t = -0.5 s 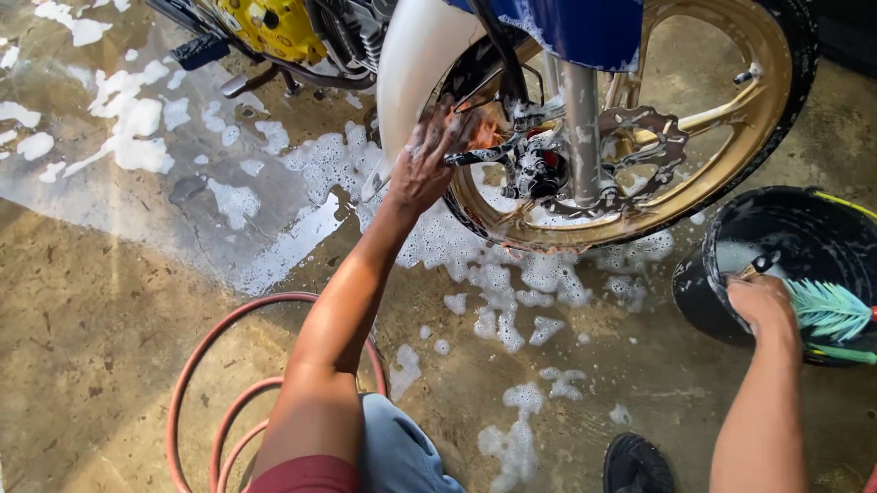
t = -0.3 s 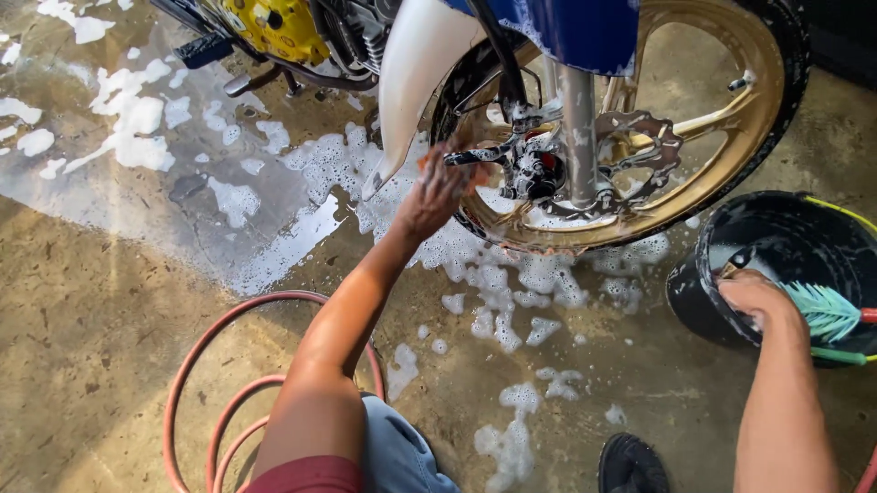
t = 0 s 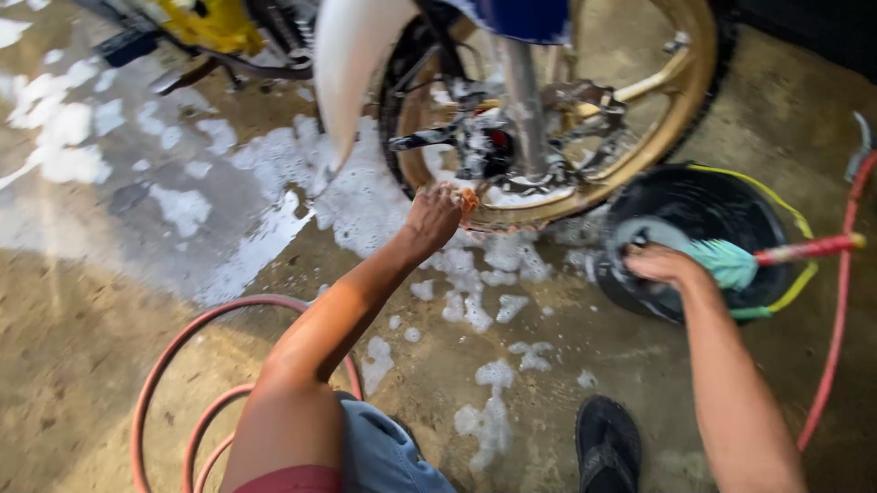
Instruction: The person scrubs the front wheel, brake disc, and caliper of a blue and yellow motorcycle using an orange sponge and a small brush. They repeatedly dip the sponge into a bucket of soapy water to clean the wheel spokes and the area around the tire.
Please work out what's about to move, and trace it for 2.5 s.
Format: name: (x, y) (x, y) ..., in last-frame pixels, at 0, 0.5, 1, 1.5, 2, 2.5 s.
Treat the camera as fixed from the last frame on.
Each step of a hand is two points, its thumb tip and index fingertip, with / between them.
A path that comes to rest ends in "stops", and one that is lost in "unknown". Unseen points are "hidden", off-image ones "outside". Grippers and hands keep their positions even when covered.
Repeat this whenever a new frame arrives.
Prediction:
orange sponge: (465, 204) (609, 249) (588, 240) stops
black bucket with yellow handle: (695, 246) (620, 253) (626, 258) stops
left hand: (456, 209)/(454, 195) (585, 272)/(584, 236) (550, 254)/(557, 237) (512, 210)/(523, 197) (502, 203)/(513, 174) (561, 244)/(551, 217)
right hand: (628, 265)/(639, 272) (574, 292)/(576, 288) (585, 287)/(588, 265) (566, 286)/(576, 263) (652, 268)/(653, 239) (721, 272)/(761, 269)

